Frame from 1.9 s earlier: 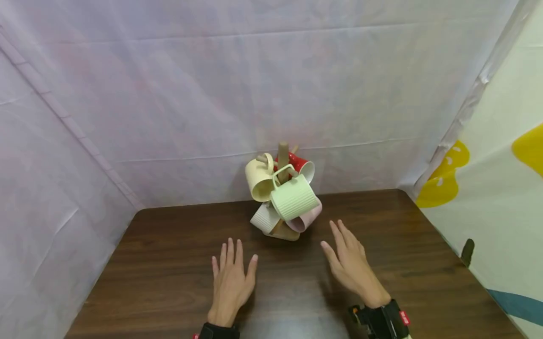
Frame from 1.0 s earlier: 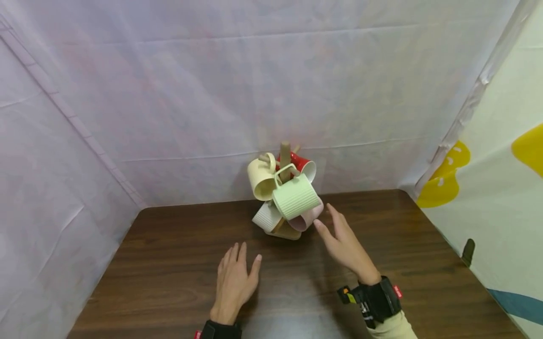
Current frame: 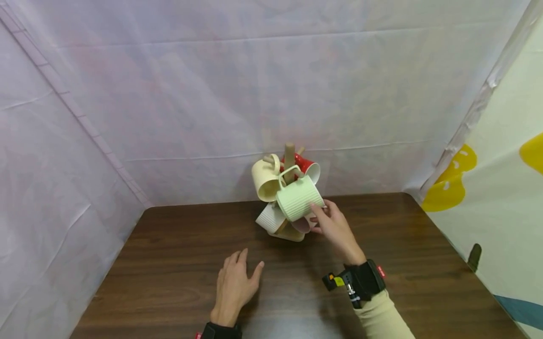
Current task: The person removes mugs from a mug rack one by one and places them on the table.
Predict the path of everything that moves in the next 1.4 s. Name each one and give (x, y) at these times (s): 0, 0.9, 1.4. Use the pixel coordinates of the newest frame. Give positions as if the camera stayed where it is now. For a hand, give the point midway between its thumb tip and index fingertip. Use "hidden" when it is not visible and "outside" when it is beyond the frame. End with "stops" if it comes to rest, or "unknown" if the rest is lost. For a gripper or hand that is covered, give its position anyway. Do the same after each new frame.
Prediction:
right hand: (312, 200) (302, 197) (300, 194)

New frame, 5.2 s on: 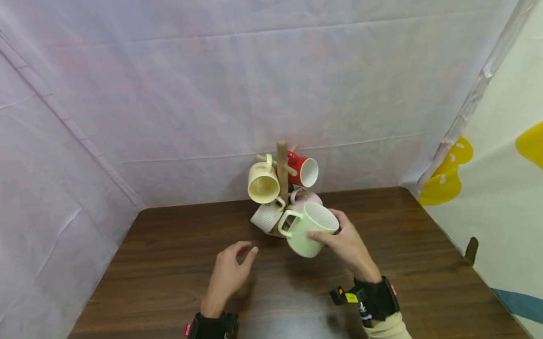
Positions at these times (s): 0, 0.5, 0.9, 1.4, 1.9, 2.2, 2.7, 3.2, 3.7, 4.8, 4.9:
pale green ribbed mug: (311, 230) (312, 233) (312, 235) (311, 240) (307, 244) (305, 247) (302, 249) (302, 249) (299, 249) (288, 251) (287, 251)
left hand: (253, 245) (264, 248) (269, 248) (274, 248) (277, 248) (278, 249) (279, 250) (276, 252) (273, 253) (259, 252) (257, 252)
right hand: (314, 222) (313, 224) (313, 227) (310, 230) (305, 236) (303, 238) (300, 240) (299, 241) (296, 241) (291, 243) (291, 244)

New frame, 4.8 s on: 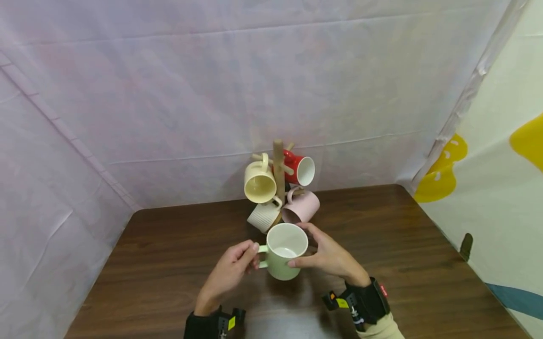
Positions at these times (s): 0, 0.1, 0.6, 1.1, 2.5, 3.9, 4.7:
pale green ribbed mug: (286, 250) (284, 251) (271, 250) (259, 250) (220, 242) (187, 248) (175, 253)
left hand: (256, 253) (255, 252) (240, 253) (227, 252) (190, 251) (163, 260) (152, 266)

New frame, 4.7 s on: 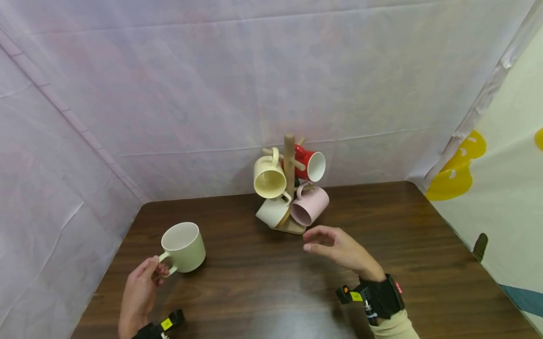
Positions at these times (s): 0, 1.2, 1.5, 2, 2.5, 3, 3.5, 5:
pale green ribbed mug: (184, 247) (177, 249) (176, 250) stops
left hand: (161, 260) (156, 262) (155, 264) (153, 266) (151, 269) (146, 265) (137, 262) (176, 242)

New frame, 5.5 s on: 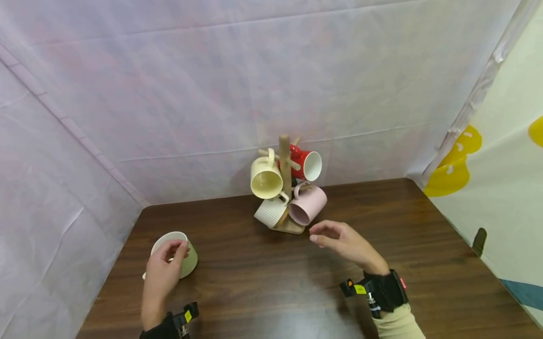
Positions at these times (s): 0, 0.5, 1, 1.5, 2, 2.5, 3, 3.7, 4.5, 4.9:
left hand: (186, 242) (194, 242) (210, 236) (223, 231) (232, 227) (244, 219) (251, 215) (254, 210) (264, 206) (268, 206)

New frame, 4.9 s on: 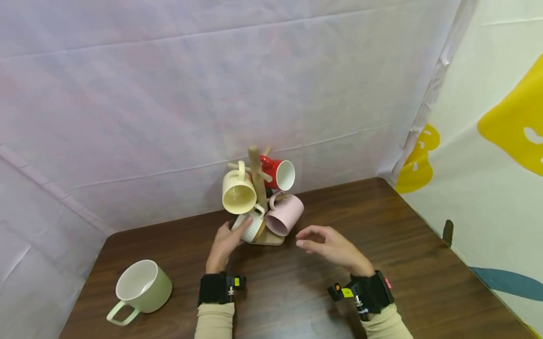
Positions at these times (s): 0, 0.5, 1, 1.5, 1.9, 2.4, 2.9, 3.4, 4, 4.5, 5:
white ribbed mug with tan base: (249, 227) (249, 227) (248, 228) (245, 230) (243, 231) (239, 236) (235, 241) (236, 251) (244, 257) (246, 259) (248, 261)
left hand: (245, 218) (246, 219) (244, 219) (241, 219) (238, 221) (233, 227) (231, 233) (234, 241) (242, 247) (245, 250) (247, 251)
right hand: (295, 241) (294, 242) (295, 241) (294, 242) (292, 242) (289, 245) (287, 246) (283, 248) (277, 250) (273, 253) (270, 254)

